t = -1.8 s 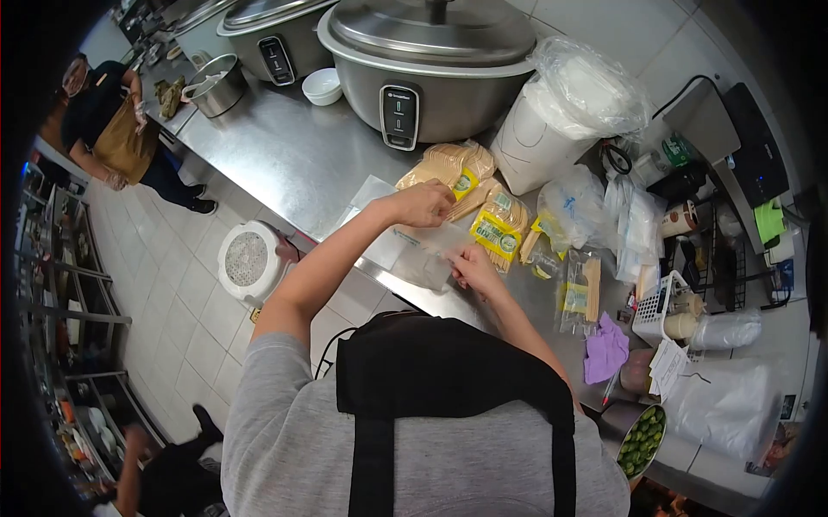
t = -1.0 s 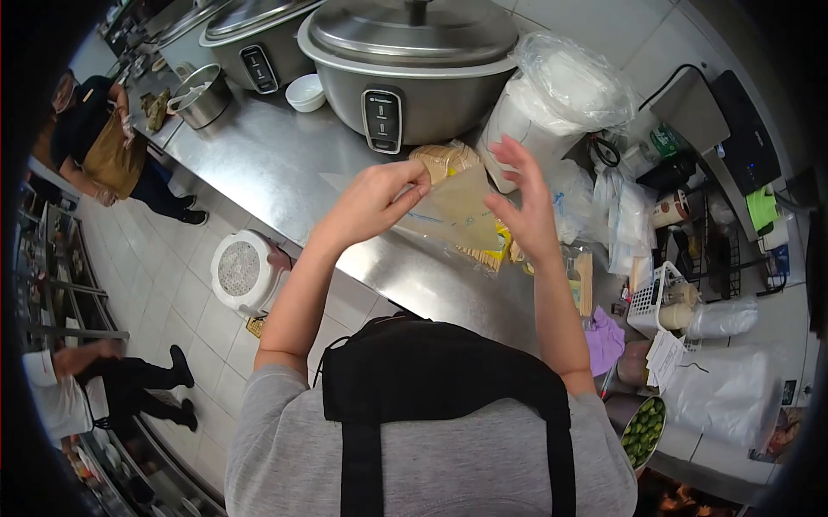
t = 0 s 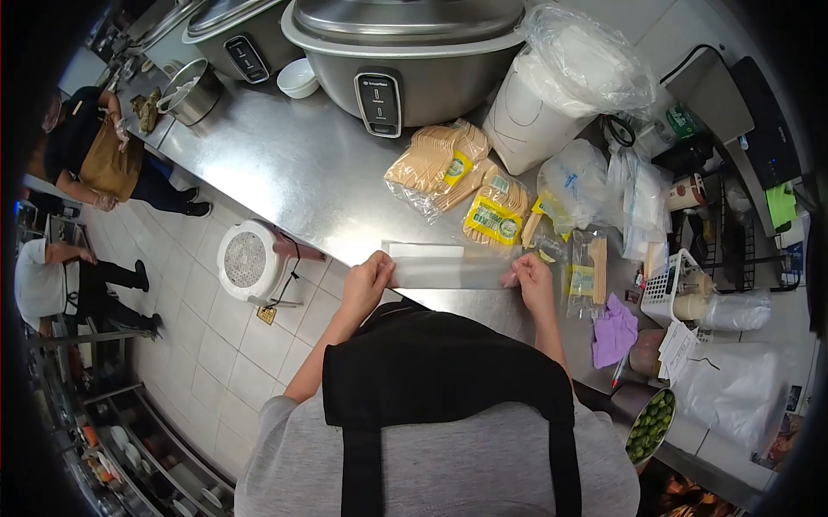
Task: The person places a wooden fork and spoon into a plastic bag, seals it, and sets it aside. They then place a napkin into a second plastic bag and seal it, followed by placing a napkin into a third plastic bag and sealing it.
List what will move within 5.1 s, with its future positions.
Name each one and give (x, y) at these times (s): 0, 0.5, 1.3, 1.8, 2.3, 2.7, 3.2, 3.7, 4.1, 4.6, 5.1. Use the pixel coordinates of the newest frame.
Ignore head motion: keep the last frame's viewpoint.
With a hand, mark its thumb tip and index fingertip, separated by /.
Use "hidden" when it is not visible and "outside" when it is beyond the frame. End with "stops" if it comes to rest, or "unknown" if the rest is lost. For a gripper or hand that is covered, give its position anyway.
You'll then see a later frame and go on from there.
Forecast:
clear plastic bag with napkin and wooden cutlery: (450, 266) (448, 262) (453, 255) (434, 236) (429, 227) (416, 221) (403, 253) (394, 268) (414, 254) (433, 248) (406, 243)
left hand: (394, 265)/(390, 269) (387, 248)/(382, 248) (432, 266)/(448, 243) (401, 258)/(413, 259) (420, 241)/(437, 236) (411, 228)/(418, 217) (395, 277)/(401, 286) (386, 264)/(403, 259) (409, 258)/(421, 255) (413, 244)/(422, 255) (387, 235)/(400, 241)
right hand: (514, 263)/(513, 267) (516, 250)/(517, 259) (455, 274)/(457, 250) (492, 225)/(480, 216) (439, 205)/(439, 204) (444, 218)/(446, 213) (429, 271)/(432, 273) (420, 272)/(423, 276) (436, 250)/(442, 244) (482, 221)/(476, 225) (790, 205)/(786, 211)

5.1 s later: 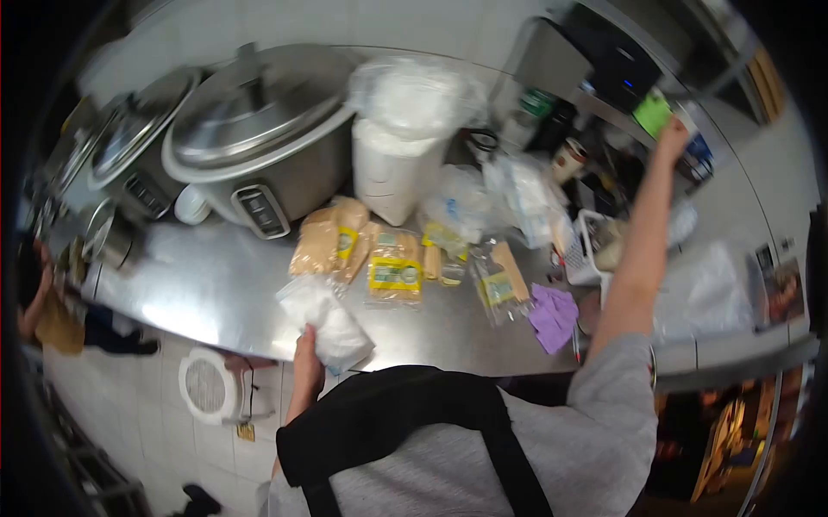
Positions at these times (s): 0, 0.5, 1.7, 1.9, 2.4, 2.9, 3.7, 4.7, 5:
clear plastic bag with napkin and wooden cutlery: (325, 323) (320, 320) (318, 314) (327, 317) (321, 325) (320, 332) (293, 383) (282, 400) (282, 393)
left hand: (305, 323)/(321, 323) (307, 322)/(336, 332) (300, 314)/(326, 317) (306, 313)/(333, 319) (303, 322)/(337, 330) (311, 335)/(336, 334) (285, 388)/(287, 377) (278, 394)/(275, 385) (275, 392)/(283, 387)
right hand: (666, 110)/(666, 117) (682, 97)/(682, 107) (565, 171)/(564, 160) (359, 288)/(351, 252) (323, 303)/(311, 276) (309, 334)/(296, 288) (320, 387)/(318, 384) (276, 385)/(278, 382) (268, 382)/(274, 381)

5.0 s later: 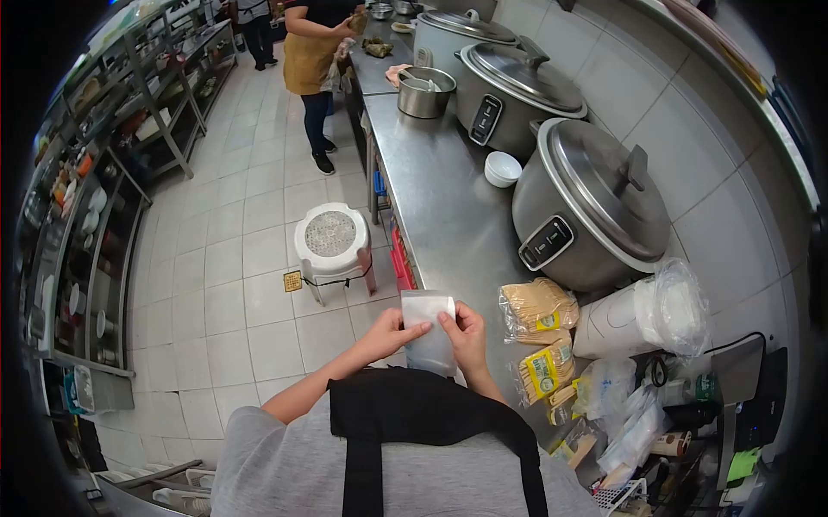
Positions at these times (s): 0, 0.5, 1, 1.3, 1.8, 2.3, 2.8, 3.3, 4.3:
clear plastic bag with napkin and wooden cutlery: (430, 330) (436, 341) (476, 325) (476, 325) (460, 340) (444, 338) (452, 340) (445, 318) (456, 313)
left hand: (429, 323)/(429, 327) (430, 328)/(422, 340) (477, 323)/(479, 322) (472, 310)/(478, 318) (457, 335)/(452, 333) (447, 335)/(446, 328) (458, 335)/(458, 329) (449, 310)/(451, 307) (408, 280)/(418, 280)
right hand: (438, 314)/(439, 319) (455, 325)/(445, 327) (481, 357)/(470, 358) (476, 361)/(469, 362) (474, 335)/(471, 339) (459, 329)/(457, 327) (488, 335)/(486, 338) (452, 345)/(445, 340) (460, 340)/(448, 342)

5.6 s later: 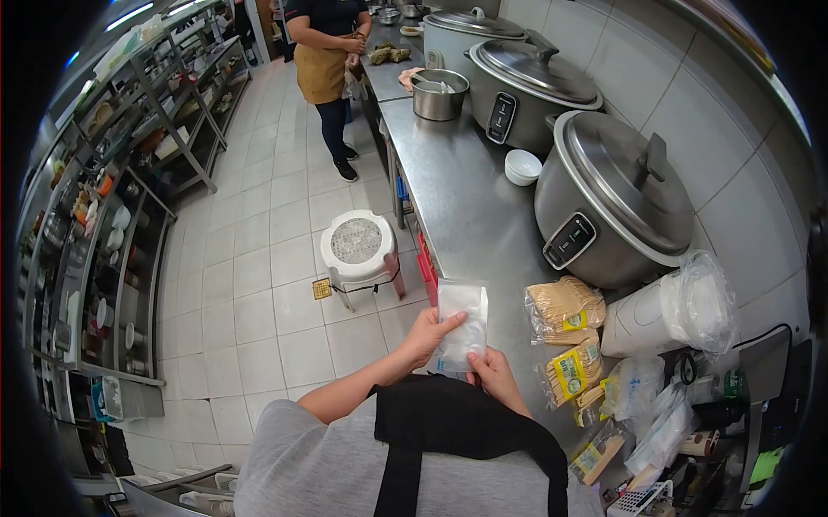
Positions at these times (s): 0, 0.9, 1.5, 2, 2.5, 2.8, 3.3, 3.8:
left hand: (464, 314)/(468, 315) (462, 308)/(467, 313) (474, 317)/(477, 316) (421, 257)/(424, 229) outside outside outside/(183, 516) (436, 236)/(416, 159)
right hand: (469, 354)/(463, 362) (471, 352)/(465, 364) (476, 352)/(472, 361) (471, 356)/(469, 367) (463, 359)/(462, 369) (466, 358)/(464, 368) (457, 361)/(454, 368) (492, 365)/(485, 374)

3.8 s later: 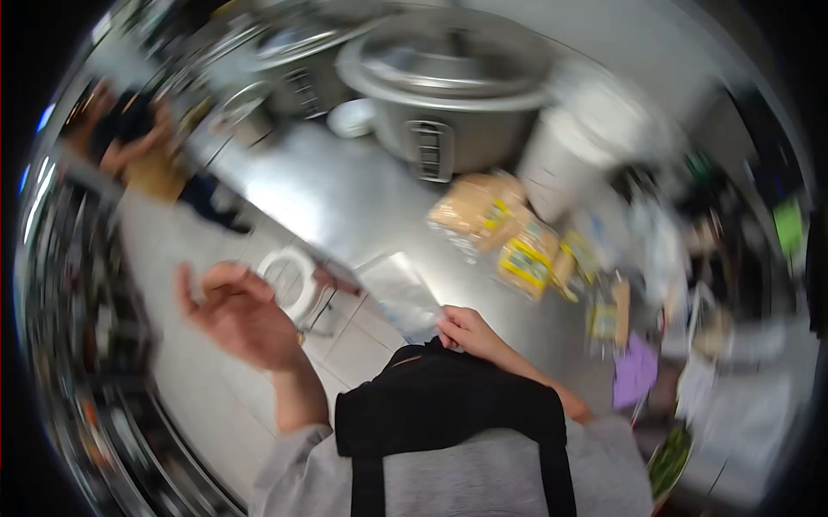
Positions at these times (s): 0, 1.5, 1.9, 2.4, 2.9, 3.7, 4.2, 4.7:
left hand: (229, 314)/(177, 262) (450, 356)/(450, 361) (471, 357)/(471, 362) (478, 302)/(481, 304) (486, 320)/(483, 318) (465, 311)/(463, 300) unknown
right hand: (439, 318)/(440, 330) (385, 332)/(372, 360) (445, 327)/(438, 338) (629, 374)/(641, 365) (628, 383)/(635, 379) (632, 366)/(640, 360) (630, 365)/(638, 361) (628, 357)/(635, 354)

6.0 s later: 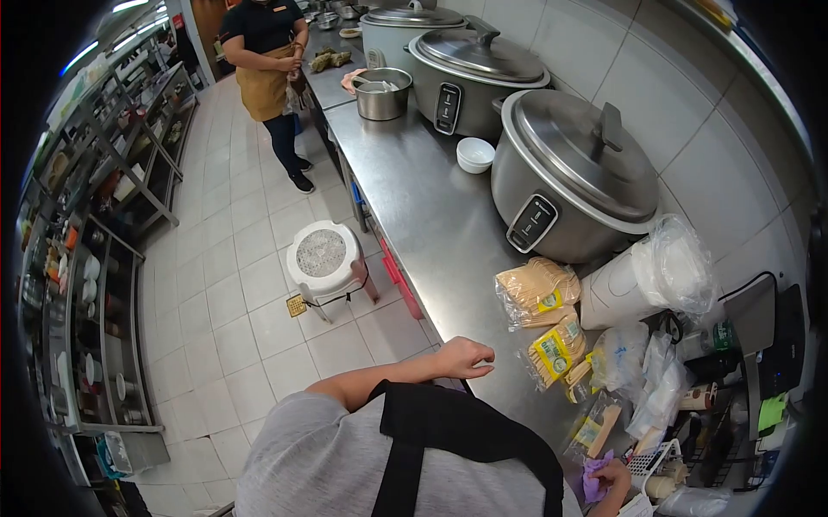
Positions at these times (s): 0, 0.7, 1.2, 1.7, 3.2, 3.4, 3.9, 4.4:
right hand: (590, 477)/(595, 478) (600, 465)/(606, 466) (589, 474)/(596, 475) (593, 471)/(597, 474) (611, 462)/(611, 461) (612, 459)/(613, 457) (611, 454)/(611, 452) (610, 453)/(610, 451)

